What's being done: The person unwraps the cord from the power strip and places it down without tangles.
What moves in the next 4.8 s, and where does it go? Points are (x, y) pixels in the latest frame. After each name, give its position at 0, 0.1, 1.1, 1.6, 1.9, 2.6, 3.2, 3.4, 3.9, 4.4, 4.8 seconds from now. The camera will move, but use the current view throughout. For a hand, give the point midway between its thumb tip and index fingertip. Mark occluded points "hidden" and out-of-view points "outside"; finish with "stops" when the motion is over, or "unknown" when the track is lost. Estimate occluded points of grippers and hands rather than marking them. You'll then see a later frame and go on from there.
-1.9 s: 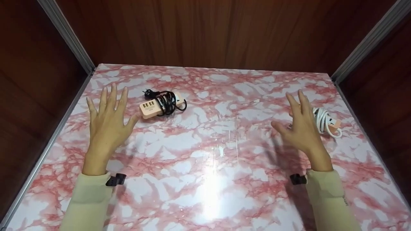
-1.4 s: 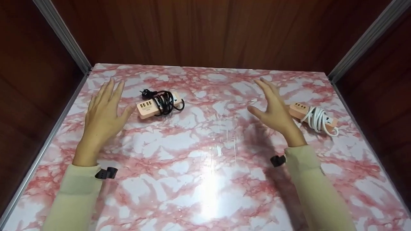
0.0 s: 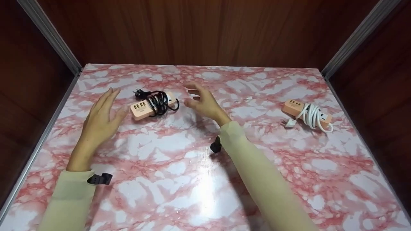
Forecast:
peach power strip with black cord: (153, 105) (153, 105) (154, 105) (154, 104) (154, 104) (152, 104) (153, 104) (154, 106) (162, 103) (190, 102) (206, 111)
left hand: (127, 95) (127, 96) (130, 100) (135, 101) (137, 102) unknown
right hand: (188, 92) (186, 92) (174, 98) (172, 100) (172, 103) (167, 103) (168, 105) (169, 105) (182, 103) (213, 102) (229, 110)

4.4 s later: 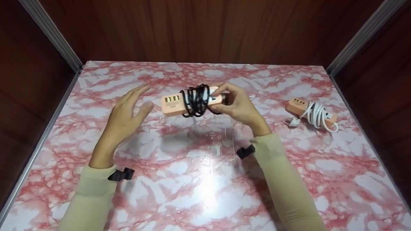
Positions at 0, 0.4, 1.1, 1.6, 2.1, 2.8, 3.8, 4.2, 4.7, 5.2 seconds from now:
peach power strip with black cord: (192, 101) (208, 111) (213, 116) (212, 117) (213, 116) (215, 111) (219, 99) (223, 91) (230, 81) (232, 78)
left hand: (155, 92) (178, 89) (199, 94) (215, 98) (213, 100) (212, 89) (212, 75) (214, 78) (217, 97) (207, 119)
right hand: (215, 101) (232, 109) (238, 113) (238, 113) (239, 113) (240, 110) (242, 98) (242, 94) (248, 87) (251, 85)

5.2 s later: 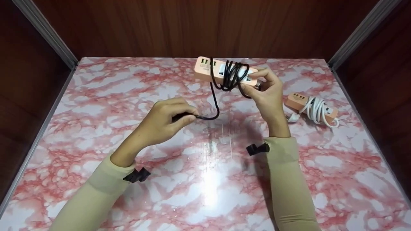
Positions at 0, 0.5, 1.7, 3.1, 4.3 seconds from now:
peach power strip with black cord: (227, 73) (229, 72) (226, 78) (221, 85) (223, 80)
left hand: (201, 115) (195, 121) (191, 112) (187, 64) (181, 41)
right hand: (248, 80) (251, 79) (250, 83) (247, 88) (247, 86)

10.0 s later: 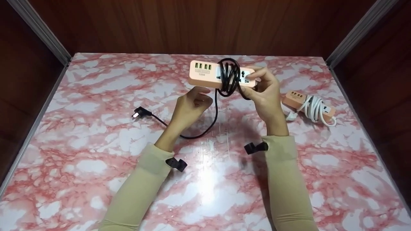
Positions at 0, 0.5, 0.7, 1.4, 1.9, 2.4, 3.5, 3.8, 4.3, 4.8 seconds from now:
peach power strip with black cord: (222, 75) (223, 75) (224, 75) (224, 77) (224, 77) (225, 78) (231, 70) stops
left hand: (213, 94) (220, 97) (220, 97) (210, 88) (201, 81) (196, 74) (196, 78) (196, 85) (195, 95) (189, 107)
right hand: (246, 81) (247, 81) (248, 81) (248, 82) (248, 82) (249, 82) (254, 78) stops

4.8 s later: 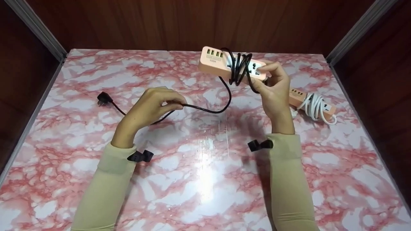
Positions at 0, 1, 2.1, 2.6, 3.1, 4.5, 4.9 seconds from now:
left hand: (188, 105) (188, 129) (190, 117) (198, 96) (211, 86) (212, 65) (208, 53)

